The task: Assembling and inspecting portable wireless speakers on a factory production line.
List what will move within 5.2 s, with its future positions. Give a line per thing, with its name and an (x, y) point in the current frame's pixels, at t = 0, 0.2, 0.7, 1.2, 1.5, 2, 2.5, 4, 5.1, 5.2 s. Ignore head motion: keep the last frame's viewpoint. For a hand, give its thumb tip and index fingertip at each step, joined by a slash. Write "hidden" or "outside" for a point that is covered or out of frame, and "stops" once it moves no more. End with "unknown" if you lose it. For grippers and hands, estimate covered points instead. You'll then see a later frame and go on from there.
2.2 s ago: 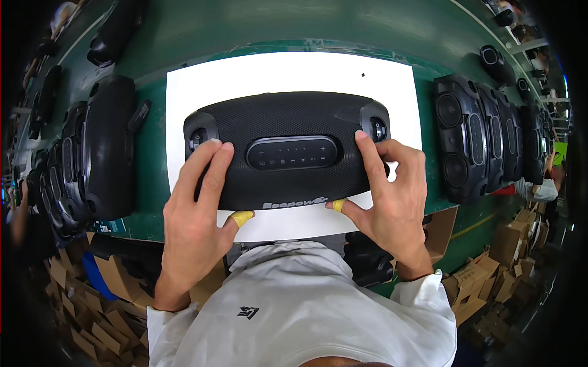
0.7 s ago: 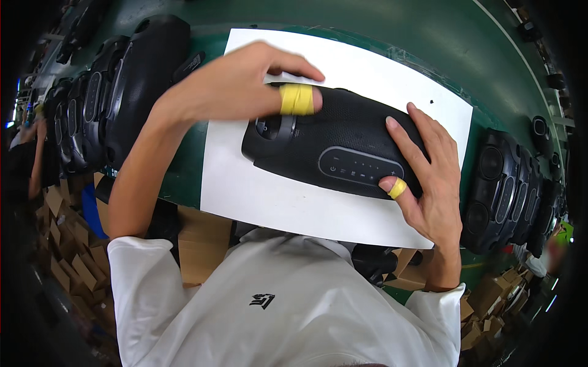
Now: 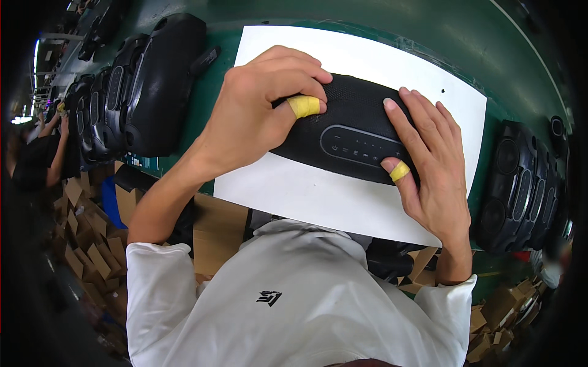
black portable speaker: (340, 128) (356, 134) (350, 129) (370, 121) (372, 76) (378, 113) (363, 114) (358, 118) (388, 117) (393, 126)
left hand: (314, 110)/(325, 95) (312, 48)/(327, 45) (264, 108)/(287, 51) (282, 149)/(337, 74) (333, 71)/(325, 56) (353, 166)/(355, 146) (336, 128)/(351, 54) (318, 43)/(297, 54) (327, 135)/(354, 56) (322, 135)/(351, 59)
right hand: (390, 157)/(390, 102) (391, 155)/(390, 102) (393, 164)/(410, 113) (408, 166)/(432, 101) (427, 135)/(438, 121) (407, 158)/(424, 94) (382, 92)/(406, 65) (438, 95)/(440, 91) (417, 154)/(454, 91) (428, 158)/(455, 105)

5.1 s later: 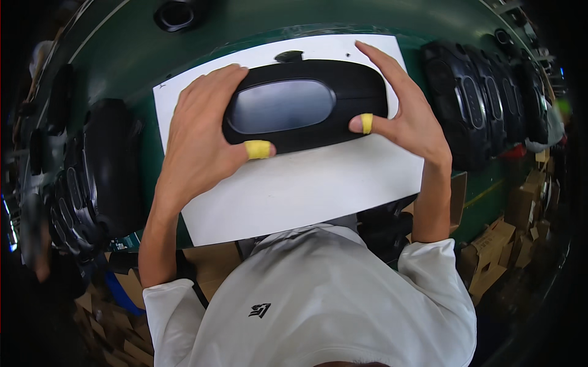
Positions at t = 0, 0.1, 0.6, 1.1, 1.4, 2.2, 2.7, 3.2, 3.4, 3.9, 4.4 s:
black portable speaker: (299, 106) (306, 111) (282, 114) (285, 137) (293, 169) (323, 76) outside outside stops
black portable speaker: (178, 13) (178, 13) (178, 13) (178, 13) (178, 13) (178, 13) (178, 13) outside outside (229, 74) (295, 90)
left hand: (259, 147)/(248, 69) (254, 149)/(246, 74) (191, 123)/(194, 101) (221, 193)/(204, 147) (243, 232)/(194, 152) (263, 82)/(237, 56) outside outside outside (177, 68)/(169, 75) (140, 240)/(127, 247)
right hand: (347, 123)/(355, 50) (360, 121)/(365, 62) (389, 90)/(366, 95) (367, 142)/(374, 110) (379, 164)/(380, 124) (394, 33)/(399, 33) outside outside outside (379, 2)/(356, 1) (394, 55)/(376, 48)

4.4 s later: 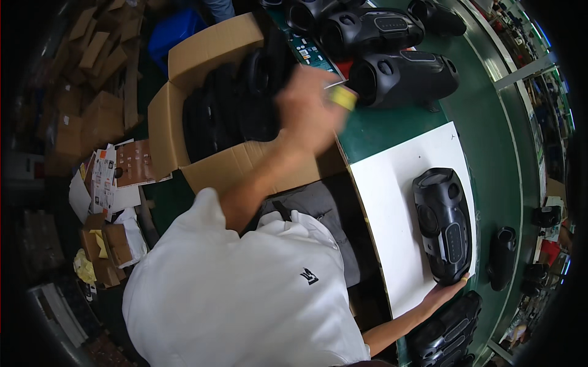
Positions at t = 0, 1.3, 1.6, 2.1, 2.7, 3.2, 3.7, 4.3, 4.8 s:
black portable speaker: (442, 225) (441, 210) (441, 210) (429, 218) stops
black fabric speaker cover: hidden (404, 263) (443, 247) (450, 223) (449, 221) (453, 226) (458, 230) (444, 221) (447, 213)
left hand: (343, 100)/(335, 81) (372, 248)/(419, 233) (408, 226)/(461, 211) (415, 210)/(459, 197) (418, 209)/(454, 199) (464, 215)/(468, 211) (464, 218)/(466, 211) (455, 225)/(459, 208) (443, 201)/(456, 192)
right hand: (469, 276)/(465, 264) (384, 290)/(431, 271) (424, 275)/(470, 265) (425, 261)/(466, 249) (426, 260)/(459, 249) (431, 261)/(462, 248) (449, 251)/(471, 244) (449, 251)/(467, 237) (446, 254)/(463, 234)

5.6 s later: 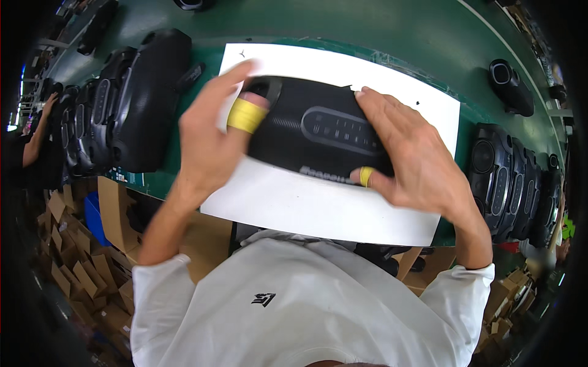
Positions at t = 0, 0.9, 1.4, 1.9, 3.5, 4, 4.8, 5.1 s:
black portable speaker: (322, 130) (349, 160) (318, 176) (322, 172) (320, 168) (318, 179) (328, 164) (319, 168)
black fabric speaker cover: (322, 130) (349, 159) (319, 177) (321, 177) (320, 174) (318, 181) (325, 167) (319, 171)
left hand: (252, 107)/(251, 80) (286, 174)/(329, 103) (290, 185)/(327, 121) (309, 130)/(311, 106) (260, 107)/(272, 91) (308, 194)/(324, 129) (306, 116)/(304, 110) (310, 131)/(303, 126)
right hand: (369, 166)/(369, 92) (310, 199)/(299, 188) (345, 205)/(362, 141) (342, 201)/(362, 143) (364, 178)/(394, 135) (345, 206)/(368, 136) (328, 126)/(353, 124) (337, 136)/(349, 126)

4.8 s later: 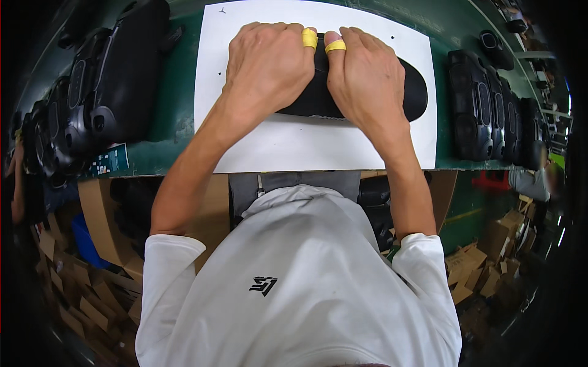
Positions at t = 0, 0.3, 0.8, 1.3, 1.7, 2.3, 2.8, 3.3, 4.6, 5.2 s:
black portable speaker: (331, 81) (318, 79) (340, 81) (343, 83) (330, 84) (337, 85) (338, 88) (344, 95) (362, 56) (362, 48)
black fabric speaker cover: (329, 84) (318, 83) (340, 89) (343, 90) (330, 88) (336, 90) (337, 92) (344, 97) (362, 58) (362, 48)
left hand: (304, 39)/(297, 41) (310, 49)/(301, 51) (307, 53)/(297, 38) (308, 107)/(312, 36) (305, 106)/(320, 42) (263, 124)/(256, 38) (275, 109)/(254, 36) (341, 133)/(368, 57) (252, 7)/(272, 64) (303, 17)/(282, 16)
right hand: (328, 39)/(346, 42) (337, 49)/(343, 44) (402, 60)/(404, 50) (375, 115)/(399, 55) (339, 112)/(351, 46) (401, 132)/(427, 75) (396, 108)/(403, 69) (391, 67)/(389, 71) (417, 30)/(413, 41) (403, 61)/(419, 48)

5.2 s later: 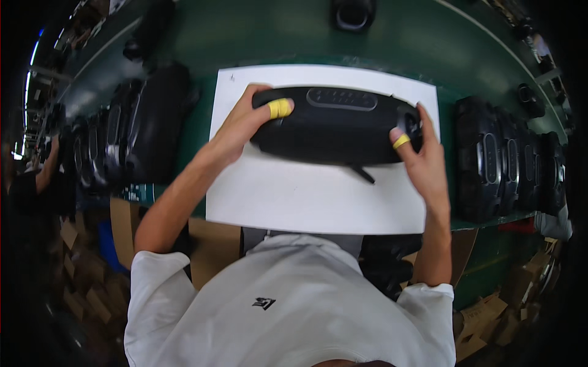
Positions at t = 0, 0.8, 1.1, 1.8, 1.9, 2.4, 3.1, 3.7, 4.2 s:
black portable speaker: (335, 126) (447, 35) (443, 13) (443, 13) (443, 13) (443, 13) (443, 13) (443, 13) hidden
black portable speaker: (354, 13) (354, 13) (358, 13) (341, 54) (336, 93) (380, 100) (306, 139) stops
black fabric speaker cover: (335, 126) (447, 35) (443, 13) (443, 13) (443, 13) (443, 13) (443, 13) (443, 13) hidden
black fabric speaker cover: hidden hidden hidden hidden hidden hidden (158, 241) (180, 251) (168, 247)
left hand: (284, 97)/(277, 90) (431, 8)/(420, 8) outside (253, 30)/(246, 37) (241, 96)/(238, 94) (166, 214)/(163, 212) (169, 246)/(168, 247) (185, 227)/(188, 236) (153, 250)/(151, 238)
right hand: (392, 128)/(416, 106) (476, 40)/(476, 50) (418, 5)/(422, 27) (410, 35)/(401, 38) (399, 62)/(389, 65) (428, 91)/(415, 90) (209, 243)/(206, 228) (194, 271)/(190, 239) (204, 251)/(206, 244)

